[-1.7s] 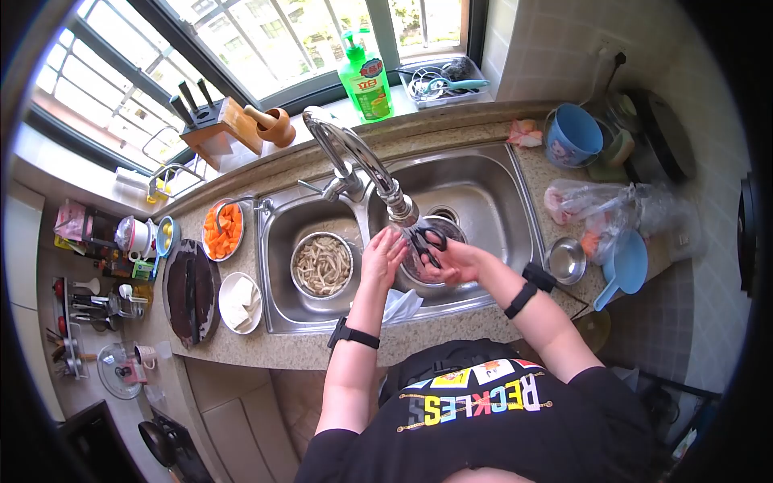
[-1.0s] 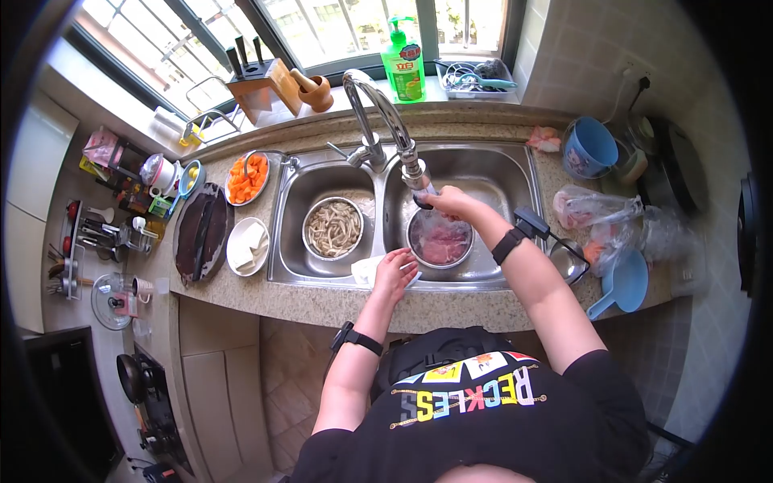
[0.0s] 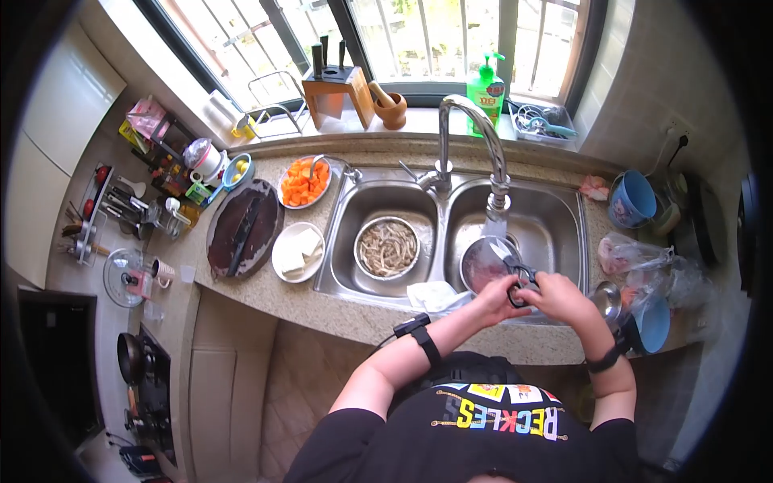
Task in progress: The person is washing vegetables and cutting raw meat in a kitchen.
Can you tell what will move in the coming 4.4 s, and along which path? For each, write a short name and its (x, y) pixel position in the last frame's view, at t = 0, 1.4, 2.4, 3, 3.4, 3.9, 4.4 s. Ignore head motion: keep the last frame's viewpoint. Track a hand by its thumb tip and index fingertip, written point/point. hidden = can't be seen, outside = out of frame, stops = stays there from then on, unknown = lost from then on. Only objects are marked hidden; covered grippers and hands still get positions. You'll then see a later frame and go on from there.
black-handled kitchen scissors: (516, 273) (412, 151) (341, 45) (336, 58) stops
left hand: (515, 275)/(525, 281) (389, 222)/(406, 226) (371, 252)/(380, 252) (378, 247)/(388, 246) (394, 247)/(403, 248) (427, 254)/(433, 255) (451, 258)/(454, 259)
right hand: (522, 291)/(542, 288) (410, 105)/(416, 124) (328, 17)/(348, 23) (269, 79)/(294, 65) (489, 244)/(489, 246) (491, 262)/(493, 259) (490, 271)/(492, 259)

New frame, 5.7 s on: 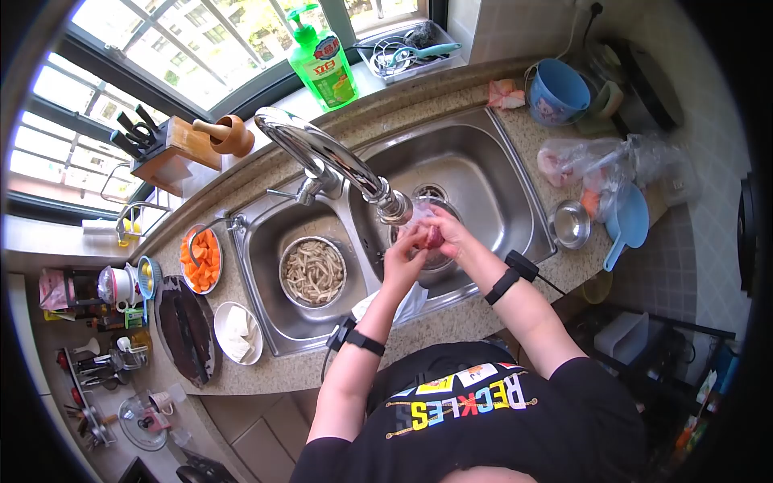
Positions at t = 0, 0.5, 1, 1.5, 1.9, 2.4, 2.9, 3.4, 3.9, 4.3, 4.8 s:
piece of raw red meat: (428, 233) (420, 237) (408, 236) (411, 222) (407, 234) (407, 236) (411, 231) (411, 236) (420, 237) (413, 223) (422, 241)
left hand: (428, 249)/(427, 235) (403, 220)/(397, 217) (390, 220)/(386, 213) (402, 213)/(397, 201) (385, 225)/(384, 215) (383, 224)/(382, 215) (388, 222)/(388, 213) (392, 226)/(386, 216) (407, 227)/(399, 213) (388, 221)/(403, 217) (397, 223)/(408, 214)
right hand: (423, 210)/(418, 203) (417, 214)/(416, 212) (417, 214)/(416, 213) (418, 215)/(418, 206) (414, 219)/(415, 220) (424, 215)/(420, 208) (428, 214)/(425, 206) (426, 205)/(428, 205) (416, 221)/(414, 216) (410, 250)/(407, 243) (418, 198)/(411, 214)

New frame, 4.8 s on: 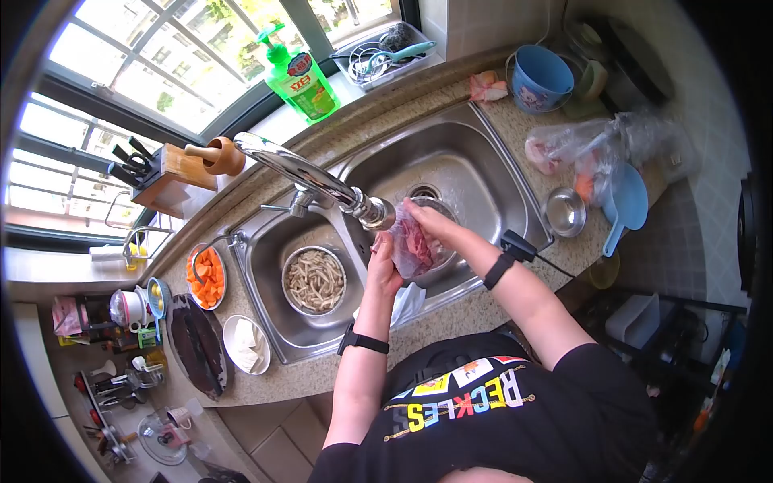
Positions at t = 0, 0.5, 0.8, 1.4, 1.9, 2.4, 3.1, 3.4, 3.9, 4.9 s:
piece of raw red meat: (411, 243) (404, 229) (406, 221) (405, 238) (407, 235) (408, 222) (409, 241) (404, 233) (405, 217) (409, 229)
right hand: (402, 201)/(398, 216) (402, 214)/(398, 204) (402, 265)/(390, 250) (413, 201)/(405, 213) (408, 204)/(410, 203) (393, 260)/(389, 242) (405, 215)/(403, 222) (407, 210)/(403, 203) (399, 256)/(392, 238) (405, 204)/(407, 198)

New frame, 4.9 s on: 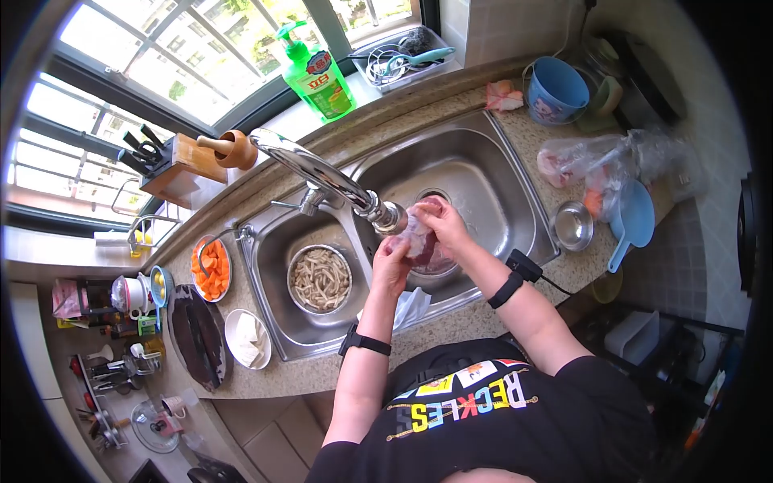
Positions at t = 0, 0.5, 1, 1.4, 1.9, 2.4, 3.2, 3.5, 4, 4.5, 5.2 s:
piece of raw red meat: (419, 234) (413, 241) (416, 230) (408, 237) (407, 253) (415, 258) (433, 254) (445, 262) (453, 267) (454, 265) (276, 379)
left hand: (405, 237)/(404, 227) (397, 222)/(408, 218) (404, 226)/(409, 216) (326, 228)/(331, 218) (273, 207)/(280, 202) (309, 205)/(294, 202) (420, 238)/(418, 229) (440, 247)/(423, 244) (436, 254)/(432, 247) (442, 266)/(437, 256) (256, 390)/(255, 380)
right hand: (417, 209)/(419, 203) (410, 247)/(408, 237) (409, 220)/(413, 209) (422, 201)/(393, 212) (401, 225)/(402, 218) (413, 228)/(409, 227) (452, 245)/(446, 237) (456, 254)/(457, 250) (461, 256)/(469, 255) (461, 243)/(462, 250) (267, 366)/(270, 370)

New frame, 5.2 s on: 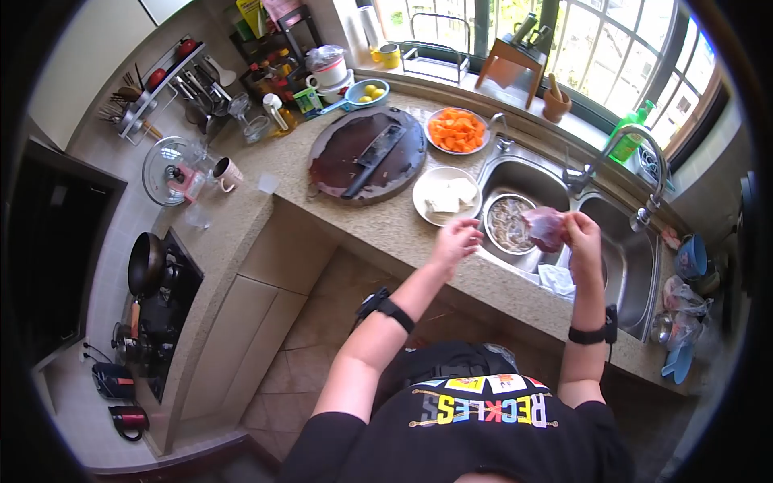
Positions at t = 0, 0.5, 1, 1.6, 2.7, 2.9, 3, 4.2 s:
piece of raw red meat: (545, 228) (343, 163) (336, 154) (336, 158) (357, 150) (357, 150) (356, 150) (341, 149)
black cleaver: (378, 152) (378, 152) (378, 152) (386, 154) (387, 164) (394, 149) (393, 153) (356, 147)
left hand: (474, 225)/(475, 220) (299, 194)/(302, 189) (333, 160)/(336, 148) (342, 149)/(341, 148) (358, 136)/(355, 137) stops
right hand: (566, 211)/(560, 216) (350, 147)/(352, 149) (353, 172)/(361, 165) (367, 180)/(376, 178) (379, 197)/(388, 193) (383, 182)/(393, 175) (382, 180)/(392, 176) (344, 169)/(353, 169)

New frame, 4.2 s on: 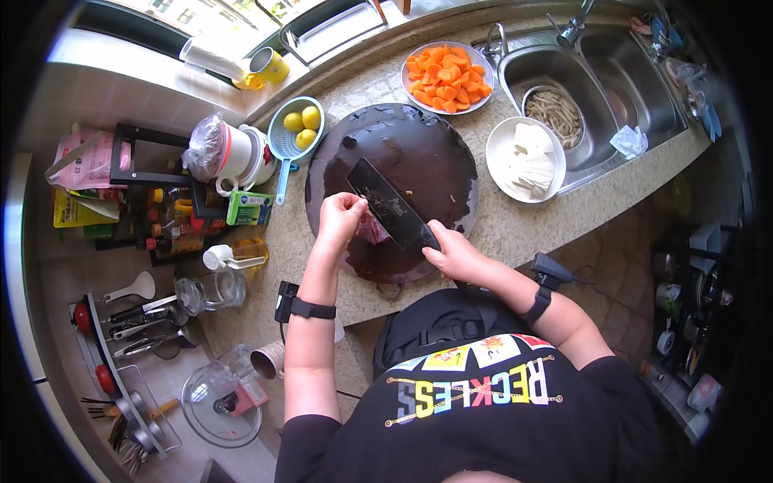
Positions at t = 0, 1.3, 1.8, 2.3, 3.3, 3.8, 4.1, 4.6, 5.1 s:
piece of raw red meat: (372, 225) (365, 213) (366, 215) (376, 206) (366, 219) (369, 207) (367, 210) (364, 215) (356, 228)
black cleaver: (389, 205) (392, 198) (401, 203) (412, 191) (393, 219) (387, 226) (367, 216) (376, 231) (360, 202)
left hand: (366, 197)/(366, 202) (334, 205)/(328, 203) (351, 211)/(346, 209) (365, 216)/(361, 219) (362, 215)/(356, 216) (359, 219)/(355, 220) (350, 217)/(347, 220) (345, 223)/(342, 225) (342, 232)/(341, 231)
right hand: (427, 250)/(432, 236) (428, 239)/(433, 230) (438, 246)/(442, 237) (449, 238)/(452, 228) (446, 253)/(447, 239) (441, 257)/(440, 245) (420, 246)/(421, 232) (424, 260)/(424, 249) (401, 233)/(402, 223)

